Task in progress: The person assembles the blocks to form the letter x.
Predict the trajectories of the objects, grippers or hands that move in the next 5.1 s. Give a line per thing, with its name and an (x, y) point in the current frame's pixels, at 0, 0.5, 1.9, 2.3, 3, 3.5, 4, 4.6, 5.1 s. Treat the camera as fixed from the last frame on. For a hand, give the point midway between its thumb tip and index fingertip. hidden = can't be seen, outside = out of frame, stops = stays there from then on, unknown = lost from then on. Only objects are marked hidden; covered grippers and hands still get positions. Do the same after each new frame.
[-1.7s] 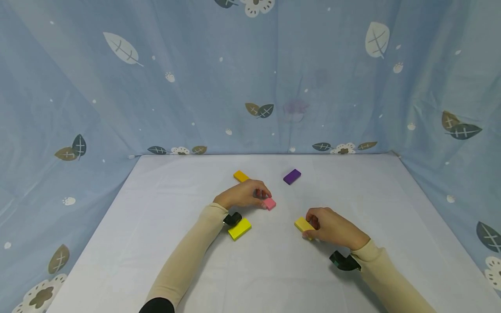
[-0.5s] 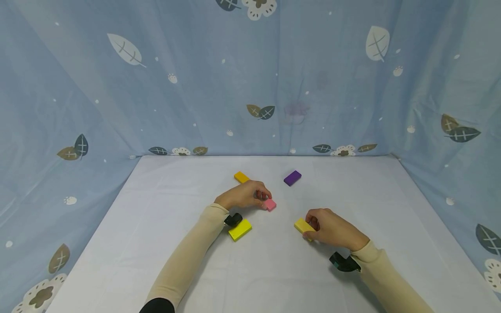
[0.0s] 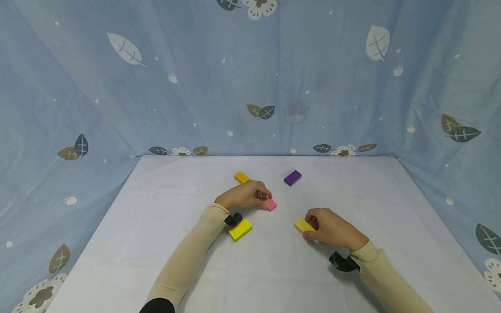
pale yellow rectangular block: (305, 230) (304, 228) (301, 226) (301, 227) (300, 226) (297, 225) (295, 224) stops
right hand: (305, 235) (304, 234) (300, 232) (301, 231) (299, 229) (296, 229) (294, 229) stops

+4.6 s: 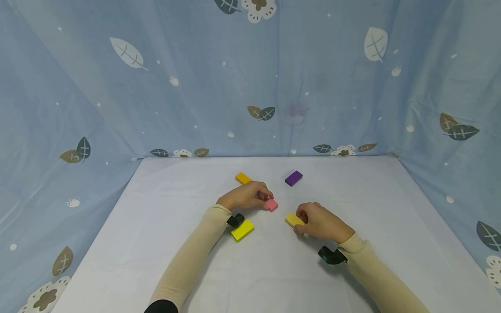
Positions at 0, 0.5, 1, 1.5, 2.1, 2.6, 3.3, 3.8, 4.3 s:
pale yellow rectangular block: (296, 223) (295, 223) (294, 222) (293, 221) (291, 220) (290, 219) stops
right hand: (295, 228) (295, 227) (294, 226) (292, 225) (289, 224) (289, 223) stops

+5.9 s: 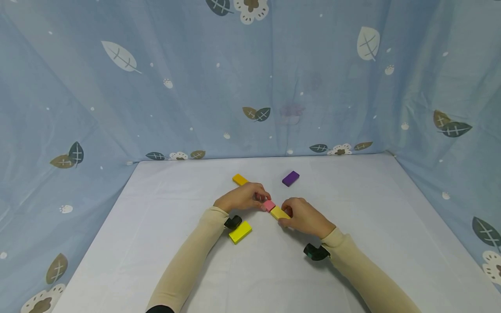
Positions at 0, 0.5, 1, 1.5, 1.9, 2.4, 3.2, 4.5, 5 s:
right hand: (279, 221) (278, 220) (278, 220) (277, 220) (277, 220) (278, 220) (281, 211) (274, 209) (273, 211)

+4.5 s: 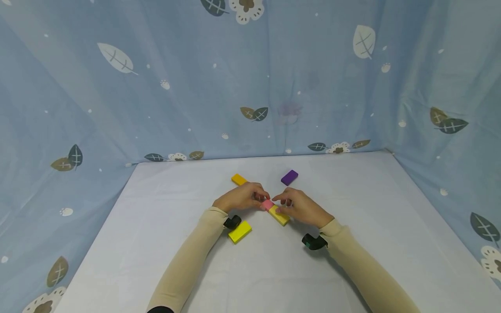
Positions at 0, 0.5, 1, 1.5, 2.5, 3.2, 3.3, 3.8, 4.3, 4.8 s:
left hand: (266, 207) (266, 207) (266, 207) (267, 207) (260, 190) (244, 194) (242, 197) (236, 215) (238, 229) (239, 239)

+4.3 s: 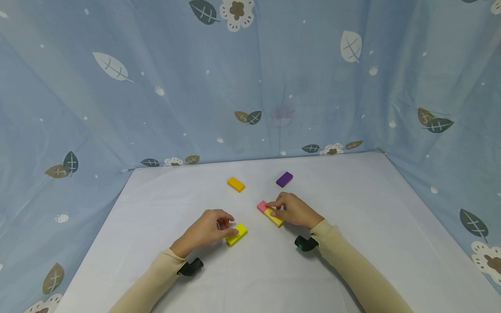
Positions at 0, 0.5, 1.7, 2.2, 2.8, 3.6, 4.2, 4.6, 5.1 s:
bright yellow rectangular block: (236, 234) (236, 233) (235, 234) (236, 230) (236, 227) (239, 222) (241, 220) stops
left hand: (233, 231) (234, 240) (233, 238) (233, 236) (234, 232) (237, 227) (239, 224) stops

